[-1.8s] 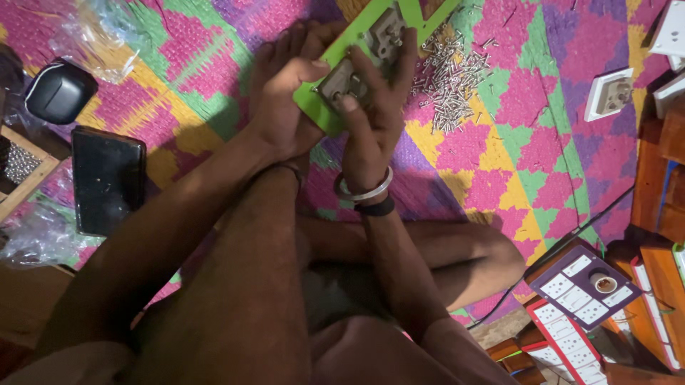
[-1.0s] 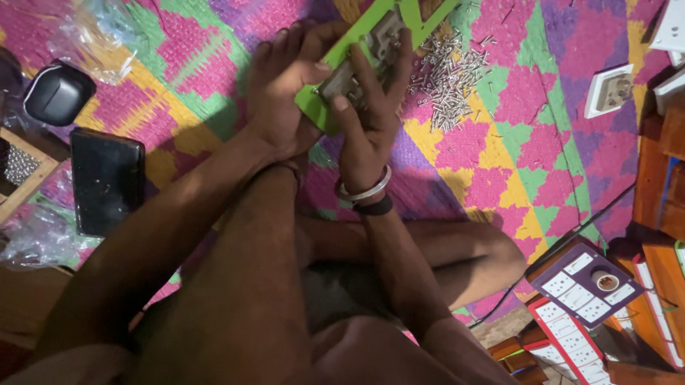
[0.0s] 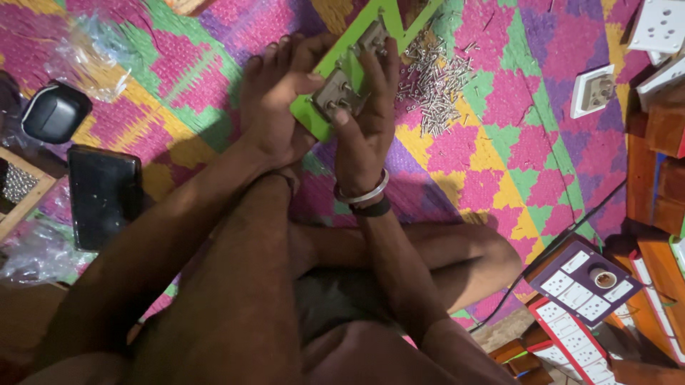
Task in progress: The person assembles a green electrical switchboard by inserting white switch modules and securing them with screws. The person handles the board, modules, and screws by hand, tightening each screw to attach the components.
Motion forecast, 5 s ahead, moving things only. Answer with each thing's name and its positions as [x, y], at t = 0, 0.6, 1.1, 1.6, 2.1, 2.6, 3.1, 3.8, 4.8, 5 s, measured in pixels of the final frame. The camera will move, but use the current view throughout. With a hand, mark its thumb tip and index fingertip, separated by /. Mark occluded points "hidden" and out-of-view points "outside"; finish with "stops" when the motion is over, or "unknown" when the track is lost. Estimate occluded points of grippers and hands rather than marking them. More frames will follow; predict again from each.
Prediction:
green switchboard plate: [372, 56] [415, 57] [459, 87] [460, 89] [446, 84] [441, 90] [436, 101] [437, 91] [425, 60] [425, 64]
white switch module: hidden hidden hidden hidden hidden hidden hidden [453, 92] [454, 52] [455, 59]
left hand: [322, 88]/[343, 46] [352, 136]/[373, 72] [404, 137]/[397, 36] [390, 104]/[403, 17] [380, 113]/[390, 24] [381, 112]/[386, 27] [368, 119]/[385, 41] [370, 111]/[389, 37] [374, 91]/[365, 18] [375, 94]/[363, 21]
right hand: [333, 112]/[359, 59] [491, 99]/[472, 70] [502, 130]/[479, 134] [590, 92]/[650, 70] [587, 94]/[637, 94] unknown

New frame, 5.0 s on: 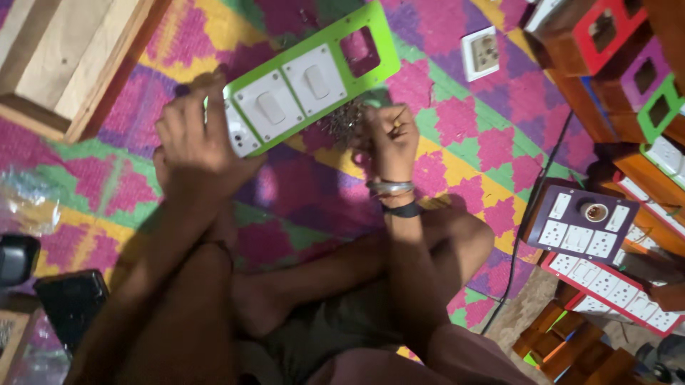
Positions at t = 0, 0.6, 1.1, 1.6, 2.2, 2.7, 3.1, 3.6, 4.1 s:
green switchboard plate: [292, 94] [306, 101] [311, 104] [290, 87] [285, 89] [306, 83] [308, 89] [313, 83] [305, 84]
white switch module: [315, 81] [328, 89] [333, 92] [310, 71] [306, 72] [328, 70] [330, 77] [336, 72] [328, 69]
left hand: [265, 132]/[216, 82] [266, 145]/[232, 86] [277, 131]/[237, 81] [261, 137]/[215, 83] [264, 125]/[212, 78] [265, 132]/[229, 71] [266, 131]/[230, 73] [275, 124]/[235, 69] [274, 117]/[230, 68]
right hand: [373, 112]/[377, 121] [363, 112]/[362, 108] [359, 113]/[370, 120] [329, 123]/[334, 112] [348, 118]/[350, 108] [352, 115]/[355, 105] [334, 116]/[331, 110] [338, 112]/[335, 106] [320, 105]/[326, 102]

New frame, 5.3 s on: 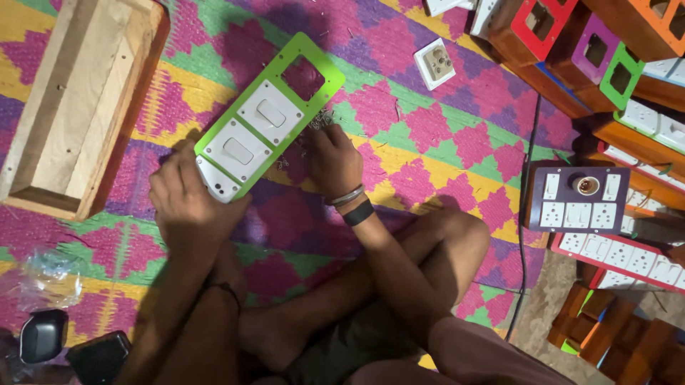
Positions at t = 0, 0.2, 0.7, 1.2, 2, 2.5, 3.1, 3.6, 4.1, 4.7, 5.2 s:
green switchboard plate: [256, 132] [256, 131] [262, 135] [267, 139] [289, 150] [295, 158] [269, 130] [272, 132] [290, 153] [298, 161] [299, 160]
white switch module: [271, 112] [272, 113] [279, 118] [284, 123] [310, 140] [316, 149] [287, 117] [290, 117] [307, 146] [315, 157] [313, 159]
left hand: [239, 183]/[186, 140] [238, 182]/[188, 139] [246, 177]/[195, 138] [249, 176]/[198, 138] [253, 182]/[221, 138] [258, 188]/[228, 141] [240, 182]/[198, 140] [247, 179]/[201, 137] [257, 188]/[226, 138] [250, 185]/[238, 144] [245, 180]/[239, 144]
right hand: [312, 141]/[308, 134] [316, 143]/[317, 135] [335, 145]/[337, 152] [323, 147]/[325, 147] [348, 127]/[351, 122] [338, 129]/[337, 127] [312, 157]/[320, 144] [337, 150]/[340, 149] [314, 142]/[311, 133] [308, 147]/[315, 126] [311, 149]/[307, 130]

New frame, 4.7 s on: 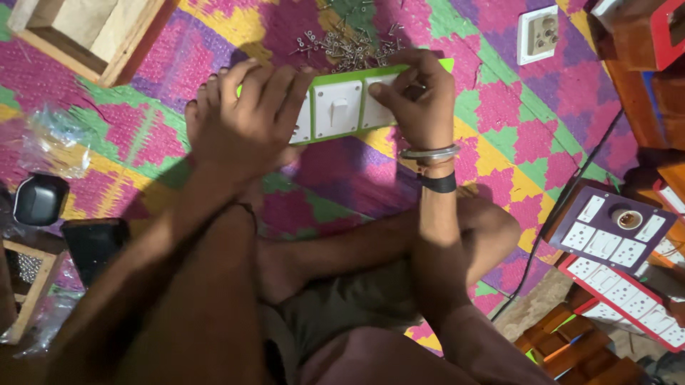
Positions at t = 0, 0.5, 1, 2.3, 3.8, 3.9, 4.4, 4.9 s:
green switchboard plate: [362, 104] [362, 102] [357, 99] [358, 106] [359, 101] [326, 60] [271, 76] [263, 74]
white switch module: [382, 103] [379, 104] [383, 96] [380, 93] [375, 71] [348, 28] [283, 47] [273, 42]
left hand: [303, 123]/[300, 70] [298, 116]/[301, 70] [301, 123]/[292, 64] [347, 78]/[351, 63] [353, 139]/[398, 71] [334, 98]/outside [228, 75]/[292, 47] [225, 73]/[282, 52]
right hand: [373, 89]/[388, 64] [375, 91]/[376, 68] [412, 75]/[430, 47] [466, 70]/[447, 87] [470, 61]/[441, 72] [463, 62]/[438, 62] [365, 51]/[366, 42] [365, 33]/[366, 22]

